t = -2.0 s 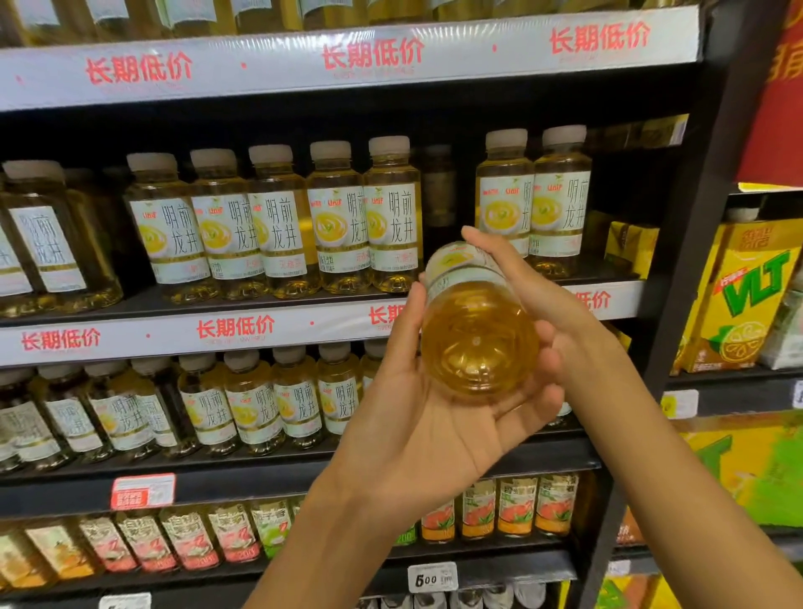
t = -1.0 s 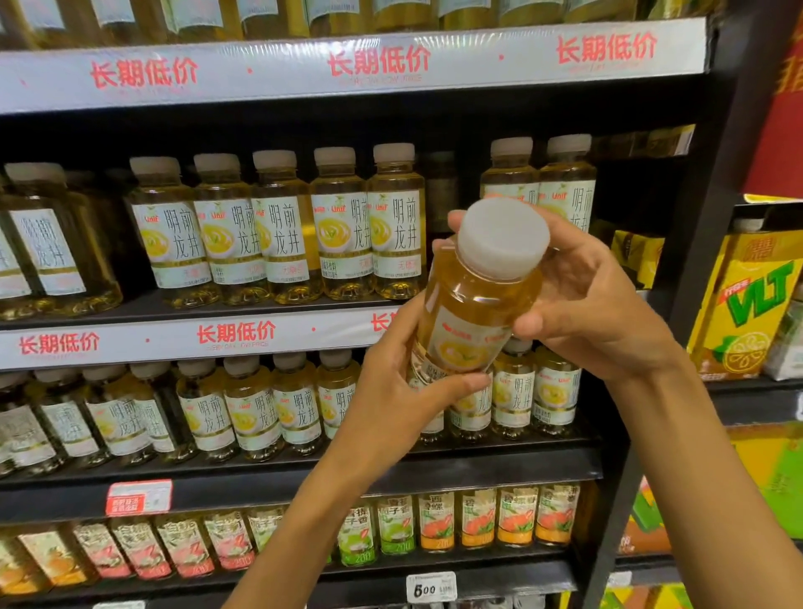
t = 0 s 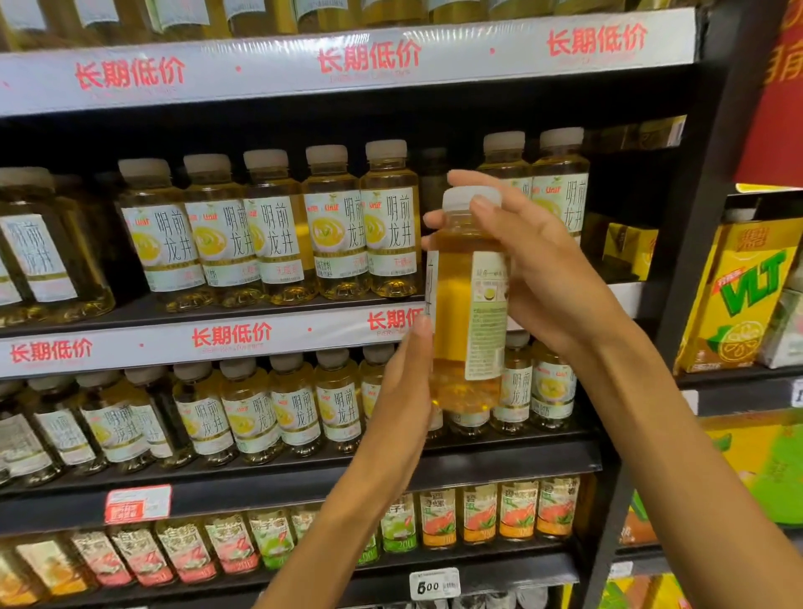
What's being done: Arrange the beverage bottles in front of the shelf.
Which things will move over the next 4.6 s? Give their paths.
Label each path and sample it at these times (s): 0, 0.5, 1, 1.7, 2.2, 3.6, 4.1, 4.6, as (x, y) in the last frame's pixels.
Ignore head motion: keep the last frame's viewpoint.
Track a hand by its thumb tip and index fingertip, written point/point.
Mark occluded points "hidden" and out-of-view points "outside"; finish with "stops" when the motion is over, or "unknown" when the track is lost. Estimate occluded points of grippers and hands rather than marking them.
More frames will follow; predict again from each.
large Longjing tea bottle with white cap: (468, 305) (470, 273) (457, 227) (449, 218) (446, 220) (443, 210) stops
large Longjing tea bottle with white cap: (503, 170) (503, 170) (503, 170) (503, 170) (503, 170) (505, 238) (469, 292) (466, 299)
left hand: (436, 321)/(462, 300) (447, 282)/(458, 268) (486, 278)/(421, 229) (454, 268)/(418, 214) (465, 267)/(414, 219) (536, 317)/(486, 275) (460, 307)/(481, 285) (433, 304)/(464, 290)
right hand: (468, 206)/(443, 176) (476, 175)/(450, 156) (465, 174)/(465, 124) (456, 186)/(478, 147) (456, 199)/(465, 159) (534, 157)/(502, 146) (488, 184)/(449, 189) (475, 183)/(450, 179)

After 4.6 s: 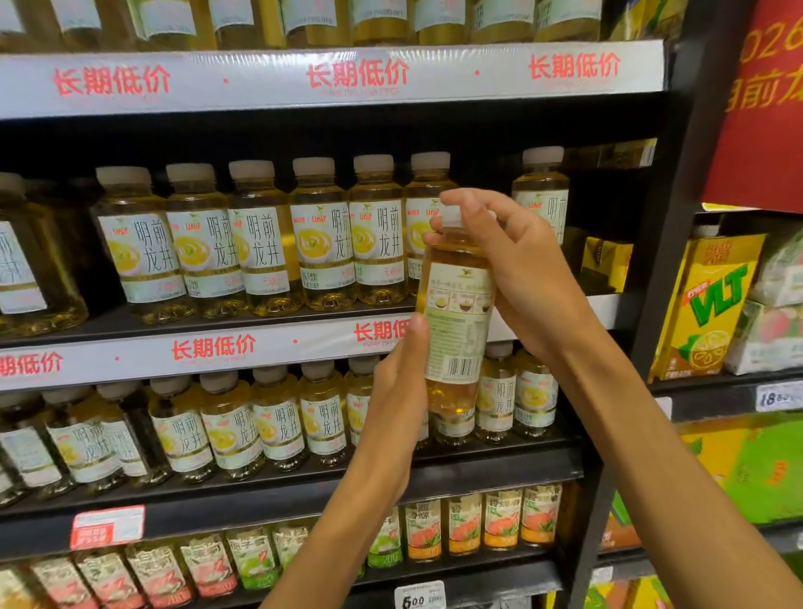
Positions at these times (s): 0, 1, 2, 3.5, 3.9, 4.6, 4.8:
large Longjing tea bottle with white cap: (457, 314) (468, 314) (457, 323) (502, 242) (500, 227) (493, 222) (493, 220)
left hand: (422, 316)/(451, 302) (421, 321)/(475, 314) (464, 356)/(493, 348) (515, 311)/(468, 255) (513, 286)/(458, 247) (507, 280)/(450, 234) (502, 281)/(454, 233)
right hand: (462, 199)/(438, 195) (475, 196)/(438, 213) (474, 229)/(433, 230) (503, 190)/(489, 162) (510, 187)/(521, 154) (507, 212)/(515, 174) (497, 219)/(515, 170)

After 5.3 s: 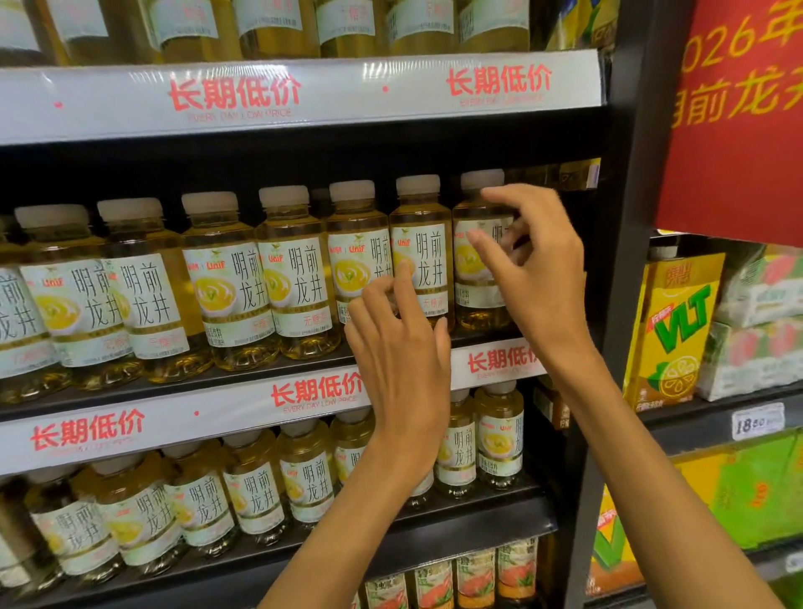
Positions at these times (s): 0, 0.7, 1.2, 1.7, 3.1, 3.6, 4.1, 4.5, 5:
large Longjing tea bottle with white cap: (483, 254) (495, 268) (473, 401) (439, 439) (437, 421) (438, 448) (442, 398) (483, 292) (502, 260)
left hand: (439, 325)/(398, 268) (517, 360)/(454, 284) (478, 495)/(487, 419) (404, 455)/(495, 462) (409, 465)/(444, 421) (383, 450)/(490, 472) (440, 506)/(445, 440) (497, 388)/(453, 304) (511, 338)/(457, 291)
right hand: (470, 230)/(484, 189) (497, 255)/(527, 197) (485, 278)/(423, 287) (442, 289)/(391, 286) (439, 287)/(410, 281) (432, 340)/(397, 355) (462, 287)/(418, 294) (476, 249)/(484, 199) (490, 224)/(508, 181)

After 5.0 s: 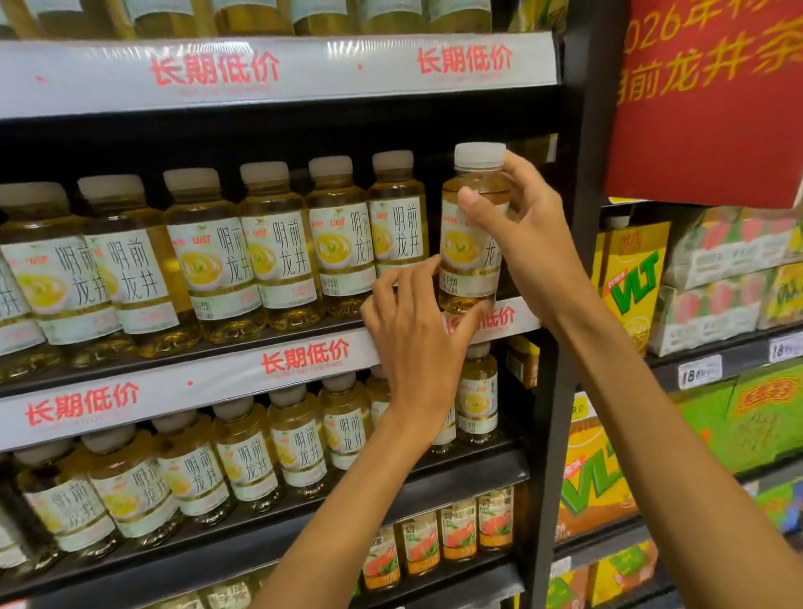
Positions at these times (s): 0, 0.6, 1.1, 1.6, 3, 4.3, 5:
large Longjing tea bottle with white cap: (473, 230) (456, 224) stops
small Longjing tea bottle with white cap: (477, 396) (477, 396) (477, 396) (475, 391) (423, 482) (403, 539) (397, 539)
left hand: (483, 300)/(433, 260) (471, 285)/(428, 254) (446, 339)/(440, 308) (454, 442)/(455, 409) (389, 486)/(455, 506) (372, 529)/(466, 566) (381, 573)/(424, 545)
right hand: (461, 194)/(477, 155) (459, 212)/(478, 179) (479, 260)/(501, 215) (464, 375)/(479, 370) (432, 378)/(403, 389) (411, 432)/(380, 458) (416, 427)/(385, 419)

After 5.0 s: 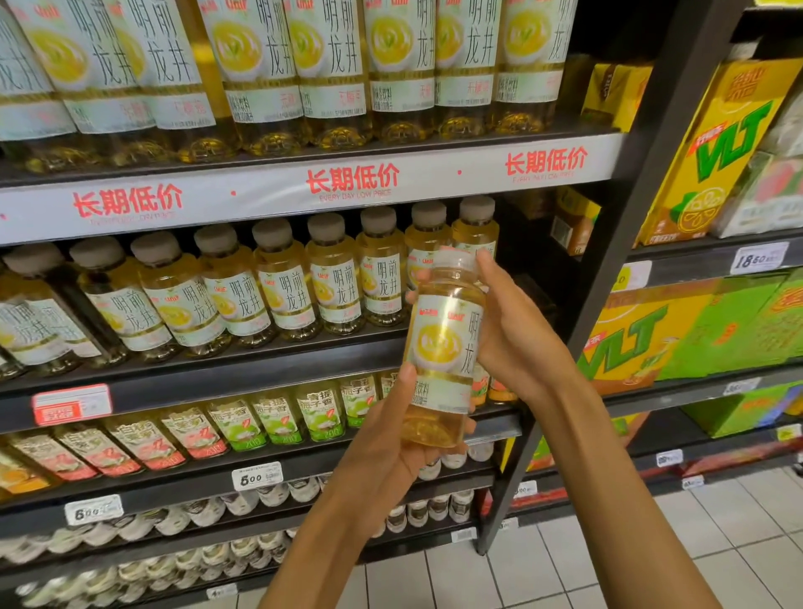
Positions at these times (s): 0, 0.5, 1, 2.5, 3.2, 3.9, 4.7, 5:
small Longjing tea bottle with white cap: (443, 349) (450, 333) (480, 301) (522, 242) stops
small Longjing tea bottle with white cap: (474, 231) (474, 231) (474, 231) (469, 257) (458, 299) (428, 343) (439, 353) (440, 348)
left hand: (428, 371)/(458, 369) (472, 385)/(440, 322) (491, 364)/(458, 322) (456, 325)/(456, 298) (482, 349)/(451, 303) (385, 349)/(447, 365) (416, 353)/(453, 377) (403, 346)/(462, 375)
right hand: (467, 259)/(432, 255) (458, 313)/(444, 248) (464, 314)/(490, 230) (467, 230)/(481, 231) (446, 254)/(470, 218) (466, 253)/(414, 258) (464, 258)/(436, 256) (469, 251)/(431, 260)

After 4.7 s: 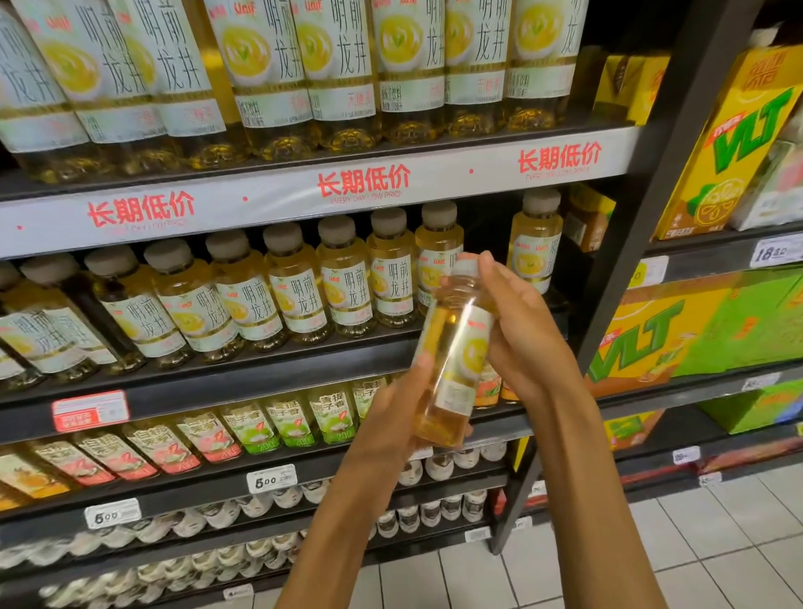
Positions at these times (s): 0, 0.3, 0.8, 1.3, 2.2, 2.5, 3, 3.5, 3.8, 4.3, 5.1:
small Longjing tea bottle with white cap: (454, 355) (455, 349) (453, 349) (452, 345) (492, 300) (504, 278) (495, 260) (493, 248) stops
small Longjing tea bottle with white cap: (437, 254) (437, 254) (437, 254) (437, 254) (437, 254) (437, 254) (437, 254) (437, 254) (437, 254) (440, 256) (427, 330)
left hand: (432, 356)/(468, 378) (417, 349)/(477, 376) (426, 342)/(495, 383) (436, 319)/(510, 352) (493, 358)/(475, 312) (503, 328)/(475, 294) (500, 310)/(468, 289) (493, 301)/(465, 277) (466, 307)/(452, 284) (442, 311)/(417, 283) (401, 337)/(438, 333)
right hand: (478, 258)/(449, 256) (483, 250)/(444, 260) (465, 256)/(439, 272) (452, 275)/(417, 291) (467, 303)/(485, 233) (485, 269)/(516, 225) (473, 256)/(508, 218) (496, 268)/(519, 230) (487, 253)/(514, 216) (425, 241)/(444, 228) (451, 258)/(429, 255)

